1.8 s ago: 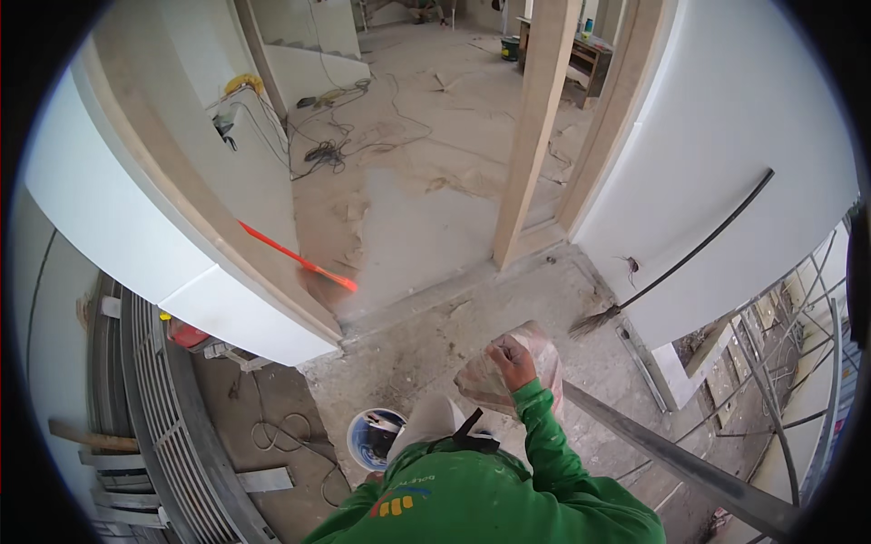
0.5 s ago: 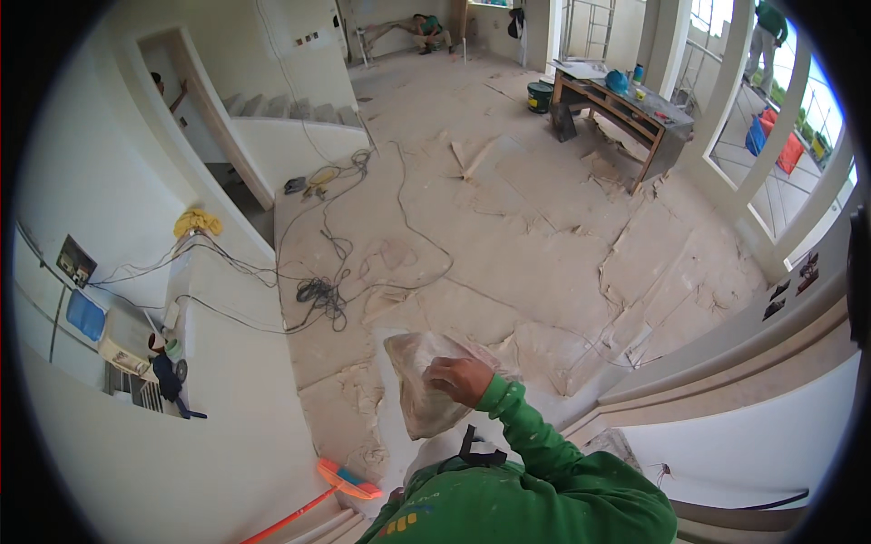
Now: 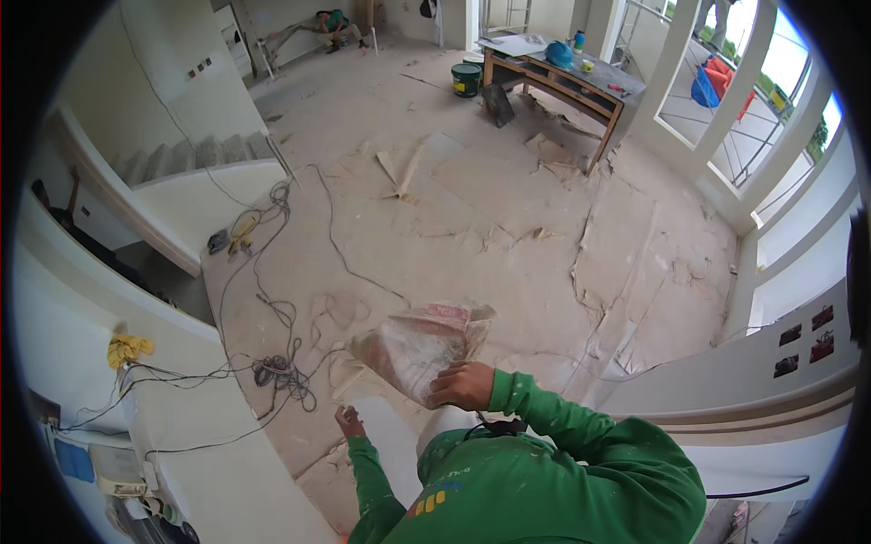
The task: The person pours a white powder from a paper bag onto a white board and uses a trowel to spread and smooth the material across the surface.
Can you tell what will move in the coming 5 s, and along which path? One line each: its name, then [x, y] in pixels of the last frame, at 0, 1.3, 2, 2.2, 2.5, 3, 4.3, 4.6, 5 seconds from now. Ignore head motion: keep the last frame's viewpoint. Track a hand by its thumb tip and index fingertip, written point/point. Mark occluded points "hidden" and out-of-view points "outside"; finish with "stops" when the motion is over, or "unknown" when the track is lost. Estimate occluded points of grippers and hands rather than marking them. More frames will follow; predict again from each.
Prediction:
woven sack with red print: [415, 350] [428, 84] [479, 52] [486, 47] [487, 43] [466, 33] [471, 15] stops
left hand: [350, 407]/[341, 405] [424, 113]/[416, 107] [478, 72]/[476, 67] [483, 67]/[482, 64] [484, 59]/[482, 58] [457, 48]/[454, 49] [454, 14]/[458, 13] [450, 21]/[462, 19] [472, 17]/[483, 10]
right hand: [448, 401]/[436, 401] [464, 65]/[458, 60] [473, 40]/[468, 37] [476, 34]/[472, 32] [477, 31]/[473, 28] [449, 20]/[446, 19] [475, 19]/[475, 17] [471, 13]/[471, 10] [466, 10]/[466, 7]

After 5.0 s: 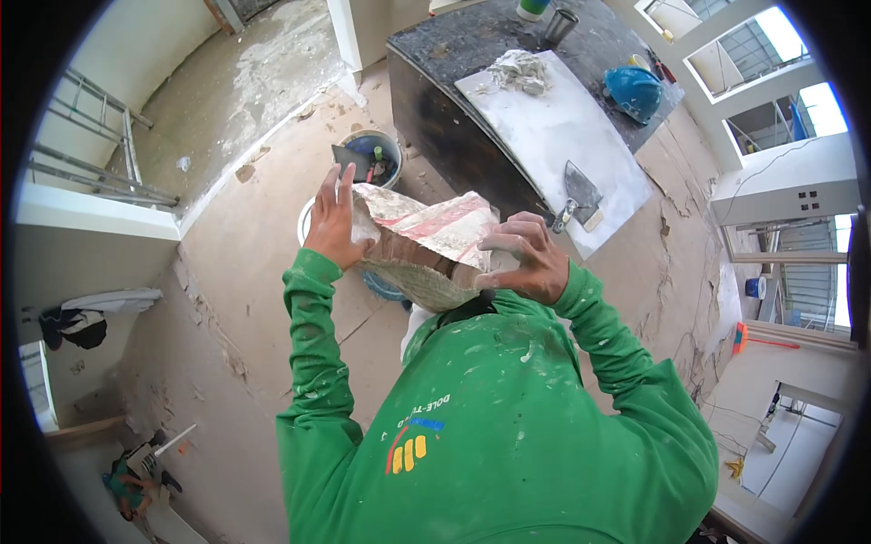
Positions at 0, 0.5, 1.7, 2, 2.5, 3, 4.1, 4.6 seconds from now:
woven sack with red print: [422, 248] [422, 228] [400, 174] [404, 167] [409, 166] [428, 180] [396, 246] [416, 272]
large lump of dried plaster: [521, 72] [521, 72] [512, 80] [510, 80] [520, 76] [561, 78] hidden hidden
left hand: [372, 237]/[355, 165] [369, 162]/[371, 152] [308, 147]/[309, 144] [315, 139]/[316, 137] [330, 146]/[326, 142] [359, 149]/[357, 145] [424, 242]/[424, 225] [407, 259]/[406, 251]
right hand: [505, 283]/[488, 282] [541, 246]/[529, 240] [525, 79]/[516, 55] [521, 82]/[510, 53] [536, 74]/[525, 51] [579, 72]/[550, 66] [420, 271]/[421, 242] [420, 296]/[419, 265]

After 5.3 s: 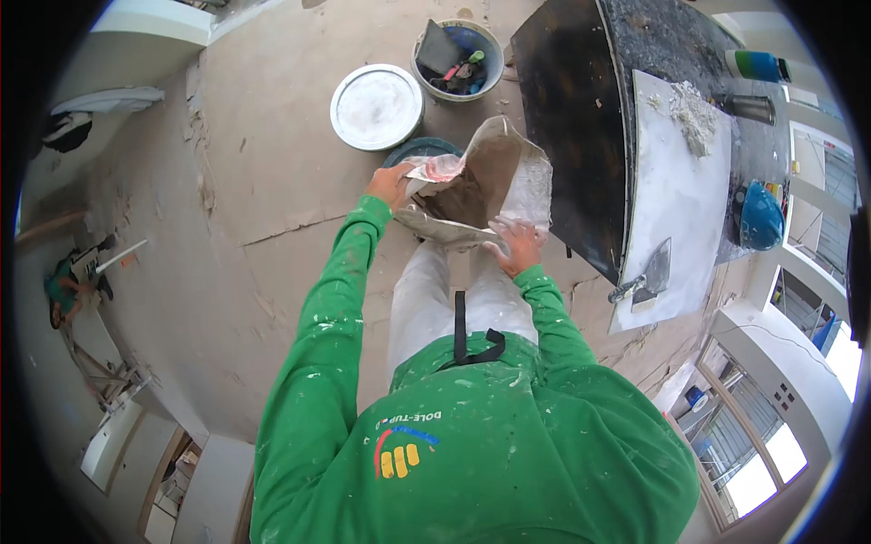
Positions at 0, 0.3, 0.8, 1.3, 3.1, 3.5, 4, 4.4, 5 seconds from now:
woven sack with red print: [479, 190] [467, 195] [432, 208] [446, 197] [436, 192] [435, 195] [431, 193] [447, 188] [436, 193]
left hand: [406, 177]/[412, 167] [382, 193]/[385, 185] [357, 245]/[355, 238] [399, 198]/[399, 191] [369, 212]/[364, 211] [366, 206]/[362, 206] [356, 202]/[353, 199] [372, 193]/[368, 188] [362, 200]/[357, 198]
right hand: [492, 245]/[495, 228] [520, 205]/[533, 203] [505, 176]/[519, 166] [491, 195]/[501, 184] [759, 226]/[714, 145] [618, 200]/[677, 168] [685, 223]/[732, 236] [654, 311]/[644, 311] [506, 254]/[530, 237]

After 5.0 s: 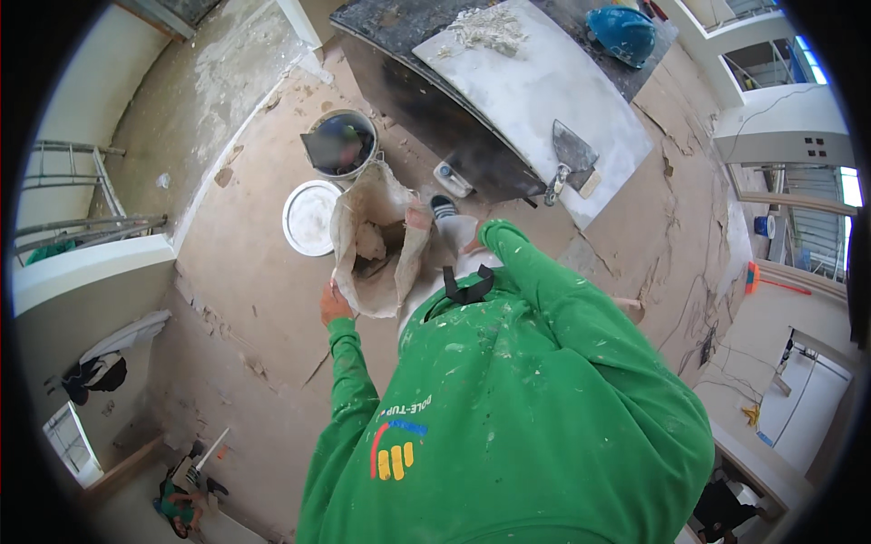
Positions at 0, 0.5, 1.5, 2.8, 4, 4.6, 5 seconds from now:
woven sack with red print: [378, 242] [378, 245] [378, 243] [387, 263] [392, 241] [381, 239] [381, 250]
small rectangular scraper with wooden grip: [584, 181] [584, 181] [604, 173] [498, 30] [424, 152] [451, 133] [537, 77]
left hand: [333, 282]/[333, 284] [333, 287]/[332, 286] [334, 287]/[332, 286] [358, 322]/[355, 327] [350, 275]/[356, 280] [348, 284]/[353, 287] [346, 294]/[355, 301]
right hand: [460, 242]/[471, 216] [494, 235]/[482, 225] [600, 170]/[611, 177] [494, 31]/[498, 28] [434, 139]/[428, 137] [468, 132]/[472, 127] [547, 80]/[552, 82]

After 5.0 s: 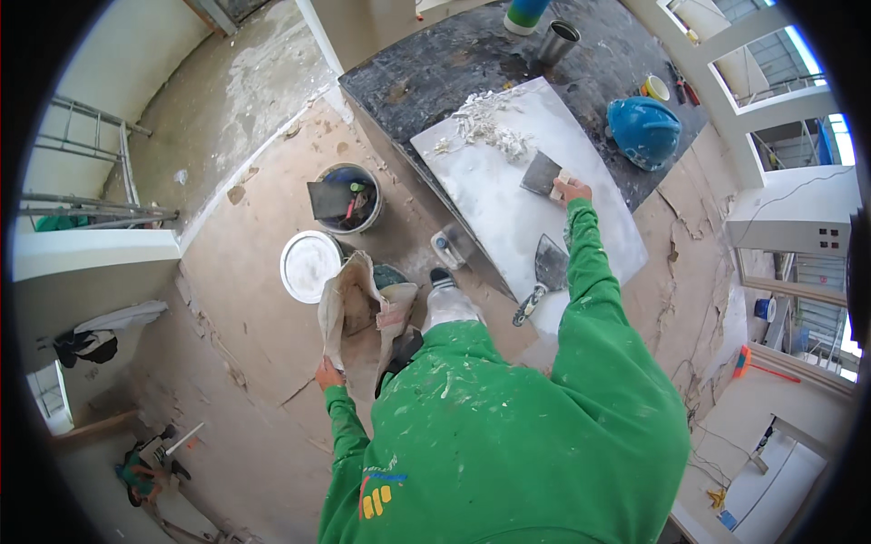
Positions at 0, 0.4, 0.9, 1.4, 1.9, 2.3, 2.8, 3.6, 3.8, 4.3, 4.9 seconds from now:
small rectangular scraper with wooden grip: [546, 177] [509, 144] [528, 161] [498, 169] [506, 162] [511, 144] [533, 145] stops
wide putty knife with handle: [547, 272] [547, 272] [547, 272] [547, 272] [547, 272] [547, 272] [547, 272] [547, 272] [556, 267] [510, 233] [453, 79]
pile of white plaster scraps: [487, 124] [487, 124] [487, 124] [487, 124] [487, 124] [487, 124] [487, 124] [487, 124] [487, 124] [487, 124] [449, 63]
left hand: [326, 351]/[333, 357] [330, 352]/[336, 358] [328, 347]/[338, 357] [331, 348]/[336, 353] [329, 361]/[332, 364] [327, 348]/[337, 350] [338, 360]/[345, 361] [337, 355]/[344, 357] [330, 342]/[335, 344] [327, 345]/[333, 350] [339, 374]/[346, 376]
right hand: [557, 179]/[562, 179] [519, 143]/[523, 142] [536, 160]/[541, 156] [510, 170]/[518, 168] [513, 158]/[519, 151] [521, 137]/[525, 131] [541, 133]/[545, 124] [526, 299]/[554, 297] [519, 301]/[543, 306] [521, 269]/[534, 261] [460, 109]/[474, 103]

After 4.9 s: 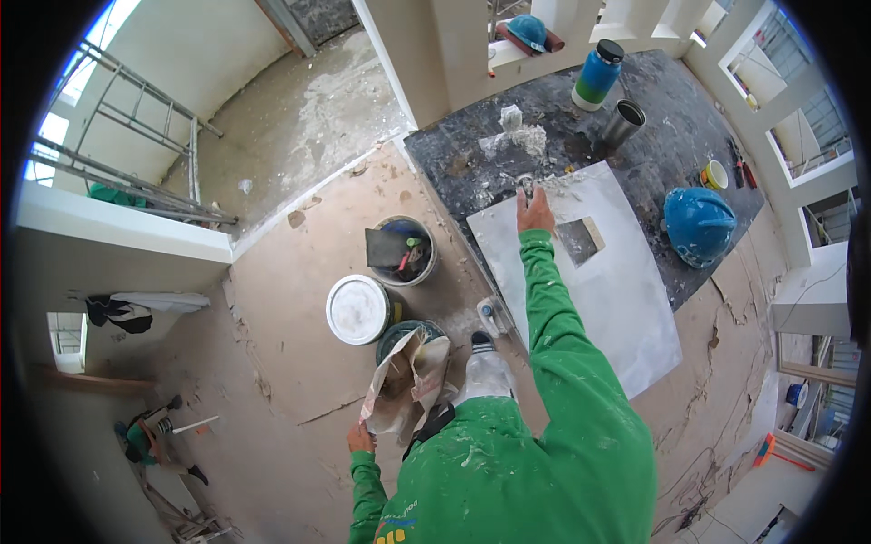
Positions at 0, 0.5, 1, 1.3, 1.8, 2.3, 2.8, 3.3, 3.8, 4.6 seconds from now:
woven sack with red print: [406, 384] [404, 376] [405, 384] [394, 373] [396, 363] [387, 357] [394, 368] [397, 374] [404, 367] [391, 371]
small rectangular scraper with wooden grip: [581, 239] [581, 239] [581, 239] [581, 239] [581, 239] [574, 230] [596, 243] [566, 223] [503, 117] [411, 349]
wide putty knife with handle: [517, 158] [517, 224] [375, 382] [464, 324] [597, 328] [601, 322] stops
pile of white plaster scraps: [514, 140] [531, 196] [371, 383] hidden hidden hidden hidden hidden hidden hidden
left hand: [360, 418]/[367, 421] [360, 407]/[369, 411] [363, 397]/[371, 400] [358, 400]/[369, 404] [352, 388]/[358, 392] [349, 388]/[348, 388] [355, 397]/[359, 399] [357, 408]/[361, 411] [357, 404]/[366, 411] [354, 390]/[363, 391]
right hand: [521, 188]/[536, 183] [543, 259]/[556, 246] [438, 378]/[430, 362] [505, 346]/[515, 334] [601, 358]/[613, 355] [578, 232]/[598, 227] [604, 244]/[613, 239] [573, 232]/[582, 236] [509, 129]/[513, 126] [430, 350]/[439, 339]

